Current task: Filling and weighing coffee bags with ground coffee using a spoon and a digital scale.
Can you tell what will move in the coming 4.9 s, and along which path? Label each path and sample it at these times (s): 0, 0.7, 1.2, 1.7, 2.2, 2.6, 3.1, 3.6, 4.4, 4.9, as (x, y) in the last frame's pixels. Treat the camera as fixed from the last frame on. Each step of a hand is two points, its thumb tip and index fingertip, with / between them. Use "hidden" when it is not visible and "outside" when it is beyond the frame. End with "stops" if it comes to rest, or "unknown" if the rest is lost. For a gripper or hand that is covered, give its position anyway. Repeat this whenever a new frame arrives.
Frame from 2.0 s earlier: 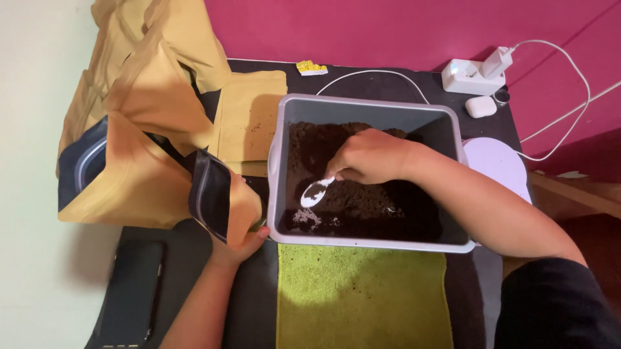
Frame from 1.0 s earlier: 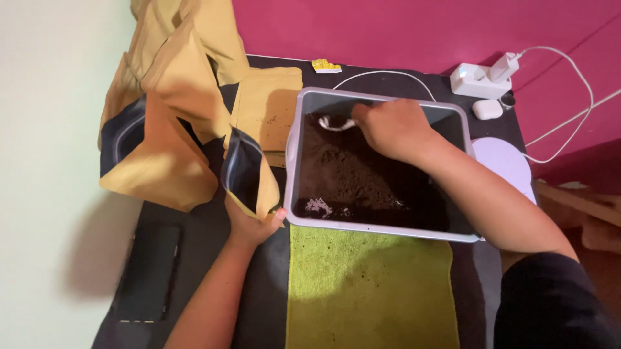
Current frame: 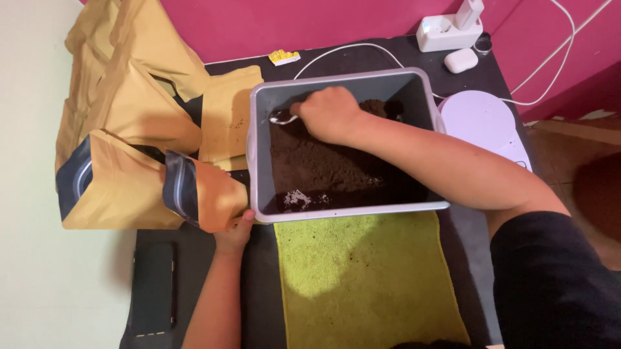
white plastic spoon: (292, 119) (286, 150) (287, 117) (303, 121) (302, 115) (313, 112) (293, 121) (299, 133) (289, 143) (289, 145)
open kraft coffee pouch with foil lining: (204, 194) (212, 189) (207, 186) (208, 185) (206, 185) (214, 184) (213, 183) (210, 185) stops
left hand: (257, 206)/(230, 187) (255, 211)/(235, 199) (251, 207)/(219, 191) (250, 207)/(221, 192) (250, 211)/(213, 190) (252, 210)/(209, 181) (256, 207)/(213, 179) (249, 205)/(211, 180) (249, 207)/(208, 179) (247, 206)/(201, 177)
right hand: (298, 113)/(307, 119) (293, 139)/(294, 144) (296, 113)/(299, 116) (307, 116)/(310, 119) (308, 107)/(313, 111) (317, 103)/(319, 105) (301, 116)/(303, 120) (317, 126)/(302, 131) (296, 133)/(295, 136) (293, 135)/(295, 138)

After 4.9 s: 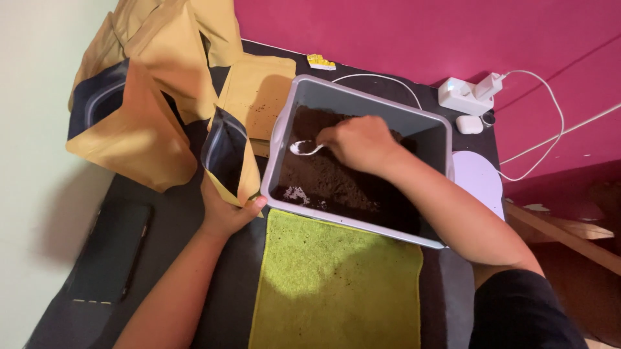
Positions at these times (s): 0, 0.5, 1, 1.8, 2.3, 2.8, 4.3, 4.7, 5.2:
white plastic spoon: (316, 149) (312, 140) (320, 119) (316, 135) (307, 186) (326, 119) (346, 124) (339, 146) (326, 141)
right hand: (325, 142)/(324, 145) (321, 137)/(323, 139) (327, 117)/(332, 119) (322, 131)/(323, 133) (317, 179)/(313, 181) (335, 116)/(339, 119) (354, 123)/(358, 124) (346, 139)/(344, 142) (336, 134)/(329, 136)

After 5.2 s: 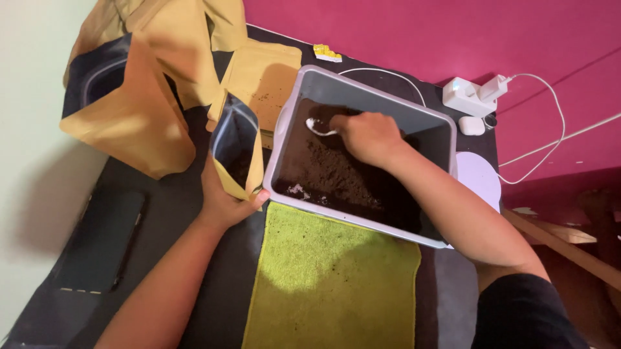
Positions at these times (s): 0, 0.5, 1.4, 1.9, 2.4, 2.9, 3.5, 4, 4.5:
white plastic spoon: (330, 133) (333, 117) (329, 114) (325, 116) (324, 124) (320, 130) (318, 166) (332, 119) (322, 118)
left hand: (266, 191)/(226, 136) (266, 191)/(228, 137) (263, 200)/(240, 163) (266, 197)/(235, 149) (272, 193)/(231, 136) (270, 192)/(229, 134) (271, 192)/(230, 134) (266, 196)/(222, 133) (264, 195)/(220, 133)
right hand: (341, 127)/(333, 128) (347, 113)/(341, 113) (338, 112)/(334, 115) (334, 115)/(336, 119) (336, 128)/(340, 129) (330, 127)/(328, 128) (330, 158)/(325, 159) (344, 107)/(354, 107) (332, 93)/(336, 99)

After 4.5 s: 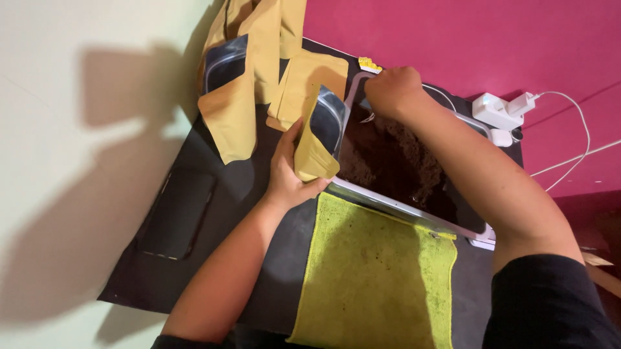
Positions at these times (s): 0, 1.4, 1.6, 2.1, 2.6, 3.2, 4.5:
white plastic spoon: (371, 117) (381, 114) (393, 122) (452, 115) (412, 142) (389, 158) hidden
open kraft coffee pouch with foil lining: (321, 136) (323, 135) (335, 140) (347, 139) (349, 150) (331, 165) (305, 144)
left hand: (330, 177)/(300, 119) (331, 176)/(299, 119) (334, 179)/(303, 118) (336, 179)/(313, 124) (339, 180)/(322, 133) (338, 195)/(307, 142) (289, 147)/(310, 151)
right hand: (383, 95)/(385, 101) (392, 118)/(394, 114) (407, 124)/(408, 120) (472, 114)/(473, 108) (431, 135)/(429, 134) (428, 174)/(411, 162) (331, 166)/(378, 196)

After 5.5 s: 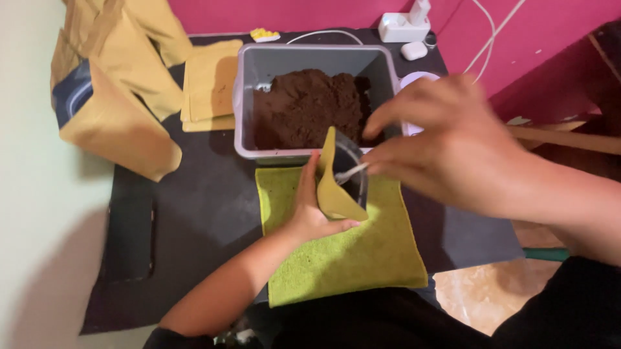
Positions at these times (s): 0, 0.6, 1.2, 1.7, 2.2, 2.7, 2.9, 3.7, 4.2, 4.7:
white plastic spoon: (353, 172) (378, 155) (365, 180) (354, 204) (361, 197) (356, 206) (355, 200) (401, 214) (358, 103) (355, 98)
open kraft coffee pouch with foil lining: (341, 179) (360, 189) (362, 202) (357, 210) (353, 207) (355, 209) (360, 207) (345, 219) (332, 217) (341, 207)
left hand: (357, 223)/(313, 156) (358, 230)/(327, 157) (354, 251)/(340, 163) (346, 250)/(341, 163) (345, 251)/(346, 167) (353, 260)/(342, 166) (354, 247)/(333, 167) (349, 239)/(317, 184) (335, 217)/(310, 179) (334, 241)/(340, 181)
right hand: (366, 173)/(369, 167) (359, 176)/(358, 169) (365, 199)/(364, 197) (374, 215)/(367, 203) (392, 194)/(384, 192) (365, 205)/(361, 202) (366, 198)/(363, 204) (484, 233)/(476, 134) (383, 84)/(380, 88) (373, 184)/(350, 177)

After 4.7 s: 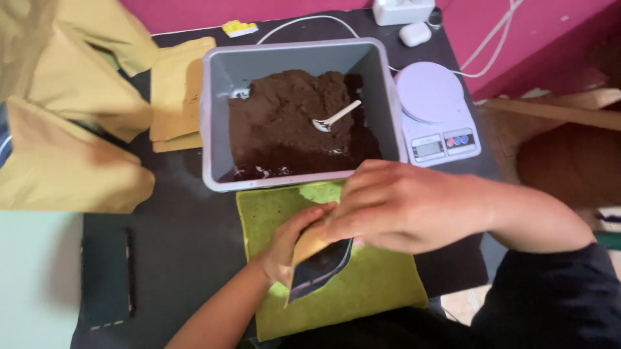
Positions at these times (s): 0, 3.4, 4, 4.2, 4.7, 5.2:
white plastic spoon: (336, 116) (336, 116) (331, 117) (330, 117) (327, 117) (311, 81)
open kraft coffee pouch with foil lining: (318, 258) (91, 187) (159, 233) (176, 219) (144, 162) (159, 163)
left hand: (316, 285)/(323, 212) (206, 270)/(95, 227) (229, 268)/(238, 208) (212, 236)/(223, 200) (213, 213)/(159, 175) (214, 201)/(143, 158)
right hand: (350, 245)/(319, 241) (155, 141)/(137, 129) (126, 217)/(126, 214) (187, 172)/(150, 164) (347, 108)/(348, 108) (339, 87)/(330, 83)

